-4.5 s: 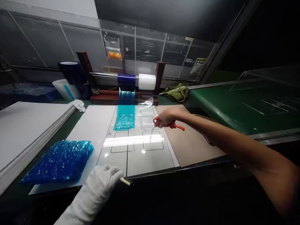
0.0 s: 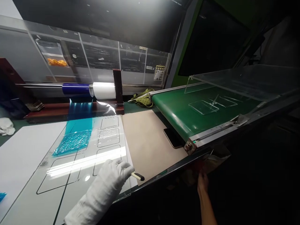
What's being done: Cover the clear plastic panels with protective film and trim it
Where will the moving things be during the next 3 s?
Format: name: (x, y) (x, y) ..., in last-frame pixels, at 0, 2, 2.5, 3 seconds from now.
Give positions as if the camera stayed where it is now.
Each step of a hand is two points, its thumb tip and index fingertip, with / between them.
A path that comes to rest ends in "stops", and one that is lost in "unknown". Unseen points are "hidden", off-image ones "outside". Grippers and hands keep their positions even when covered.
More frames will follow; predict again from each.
slim utility knife: (135, 176) (151, 153) (149, 148) (131, 142)

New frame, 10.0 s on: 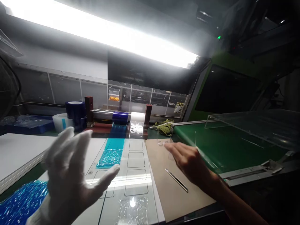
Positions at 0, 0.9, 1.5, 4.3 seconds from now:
clear plastic panel: (152, 141) (143, 173) (130, 191) (112, 218)
clear plastic panel: (184, 142) (172, 162) (164, 190) hidden
right hand: (173, 147)/(165, 146) (164, 174)/(160, 163) (164, 224)/(155, 170) (174, 172)/(172, 171)

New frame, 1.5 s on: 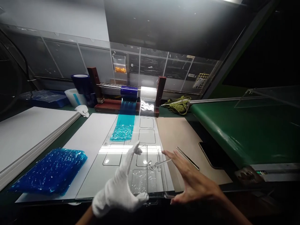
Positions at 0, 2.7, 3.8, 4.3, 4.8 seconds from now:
slim utility knife: (188, 158) (189, 158) (175, 208) (180, 210) (183, 216)
clear plastic panel: (140, 170) (124, 184) (160, 215) (170, 219) (181, 215)
left hand: (144, 189)/(137, 144) (130, 184)/(129, 165) outside/(163, 176) outside/(175, 179) outside/(193, 184)
right hand: (175, 201)/(167, 151) (187, 152)/(184, 151) outside/(169, 218) outside/(176, 220) outside/(178, 222)

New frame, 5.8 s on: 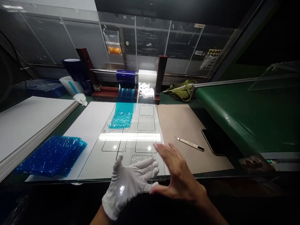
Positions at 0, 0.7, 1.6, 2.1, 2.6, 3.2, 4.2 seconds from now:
plastic panel with blue film: (121, 120) (121, 120) (121, 120) (121, 120) (120, 122) (111, 165) (106, 167)
clear plastic panel: (143, 173) (144, 143) (144, 141) (144, 144) stops
blue protective film strip: (125, 106) (125, 106) (125, 106) (125, 107) (125, 107) (121, 124) (121, 113)
left hand: (122, 154)/(154, 158) (110, 162)/(140, 171) (95, 158)/(124, 160) unknown
right hand: (152, 184)/(156, 145) (149, 150)/(146, 128) (146, 149)/(142, 127) (148, 155)/(153, 133) (148, 141)/(149, 131) (112, 175)/(115, 186) (185, 139)/(186, 142)

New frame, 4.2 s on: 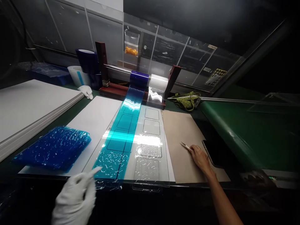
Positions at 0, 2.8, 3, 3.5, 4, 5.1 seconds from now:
slim utility knife: (188, 148) (160, 161) (125, 153) (131, 149) (145, 157) (168, 160)
plastic panel with blue film: (111, 166) (111, 166) (111, 166) (111, 166) (109, 168) (53, 147)
clear plastic panel: (147, 170) (121, 137) (119, 140) stops
right hand: (189, 147)/(189, 151) (161, 164)/(159, 162) (127, 151)/(125, 155) (128, 147)/(127, 152) (146, 157)/(145, 159) (168, 162)/(168, 160)

